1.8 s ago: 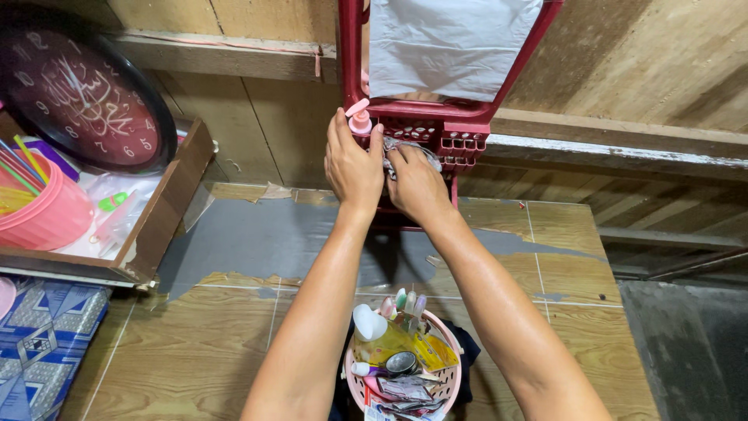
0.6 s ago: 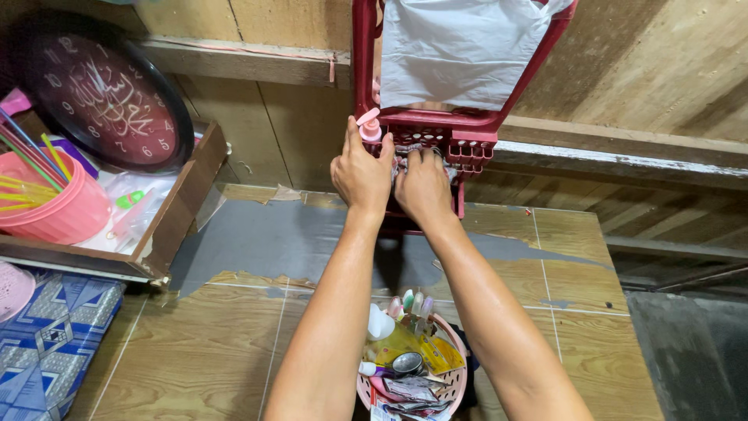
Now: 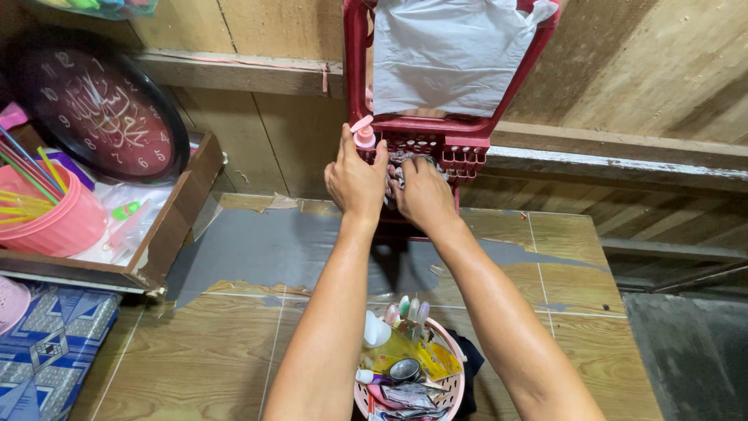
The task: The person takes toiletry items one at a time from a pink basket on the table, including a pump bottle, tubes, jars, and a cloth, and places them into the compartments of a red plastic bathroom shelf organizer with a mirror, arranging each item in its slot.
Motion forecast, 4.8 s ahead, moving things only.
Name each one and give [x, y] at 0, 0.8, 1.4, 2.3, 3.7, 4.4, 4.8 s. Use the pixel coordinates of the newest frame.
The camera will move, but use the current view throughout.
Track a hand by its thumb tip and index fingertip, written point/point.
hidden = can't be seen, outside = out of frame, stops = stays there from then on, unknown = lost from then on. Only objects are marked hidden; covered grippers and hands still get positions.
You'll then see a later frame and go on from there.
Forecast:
red and white checkered cloth: [408, 166] [411, 167] [404, 170] [446, 167] [466, 149] [444, 153] [475, 151]
right hand: [394, 184]/[406, 168] [393, 186]/[407, 170] [395, 186]/[402, 164] [460, 188]/[463, 168] [458, 170]/[481, 140] [448, 179]/[440, 159] [476, 172]/[481, 146]

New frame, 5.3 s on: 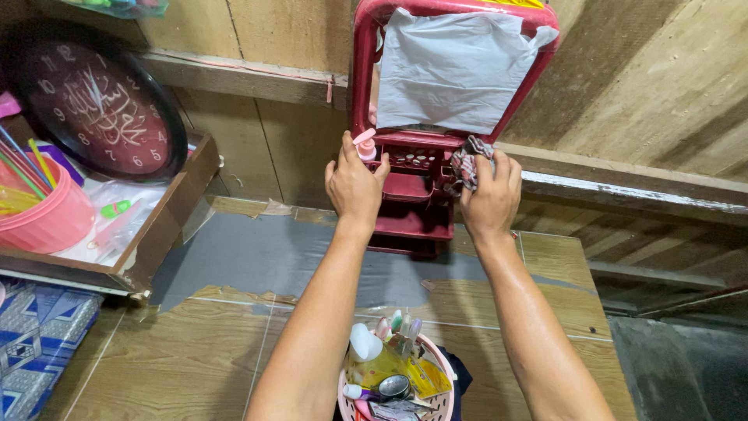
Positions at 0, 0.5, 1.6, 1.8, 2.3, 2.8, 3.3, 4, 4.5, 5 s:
red and white checkered cloth: [470, 161] [404, 161] [466, 157] [422, 151] [417, 150] [492, 169] [483, 195] [466, 198] [402, 212] [500, 184]
right hand: [471, 177]/[477, 154] [399, 179]/[395, 161] [460, 167]/[471, 151] [416, 165]/[424, 149] [421, 172]/[418, 151] [493, 175]/[504, 154] [479, 198]/[494, 189] [461, 208]/[474, 197] [404, 233]/[407, 216] [497, 196]/[510, 183]

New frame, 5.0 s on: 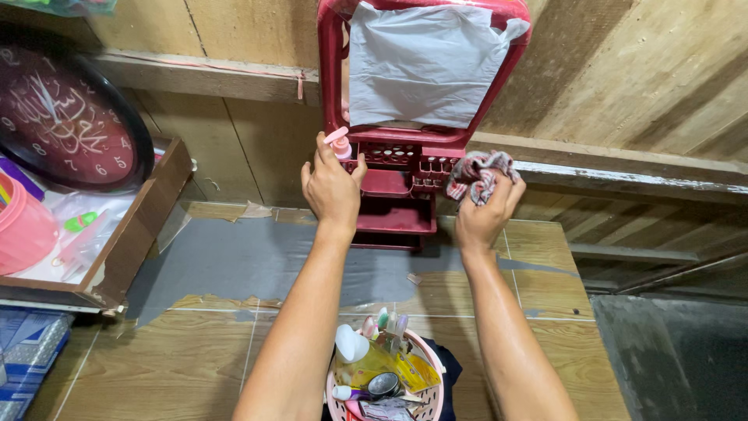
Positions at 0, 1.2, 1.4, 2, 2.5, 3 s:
red and white checkered cloth: [479, 174] [441, 159] [423, 159] [456, 157] [429, 154] [372, 157]
left hand: [361, 156]/[318, 133] [360, 157]/[320, 133] [361, 157]/[320, 133] [360, 158]/[320, 134] [361, 159]/[319, 134] [361, 173]/[319, 135]
right hand: [477, 186]/[489, 173] [444, 177]/[445, 160] [431, 189]/[424, 170] [459, 171]/[463, 151] [426, 171]/[428, 155] [373, 179]/[371, 152]

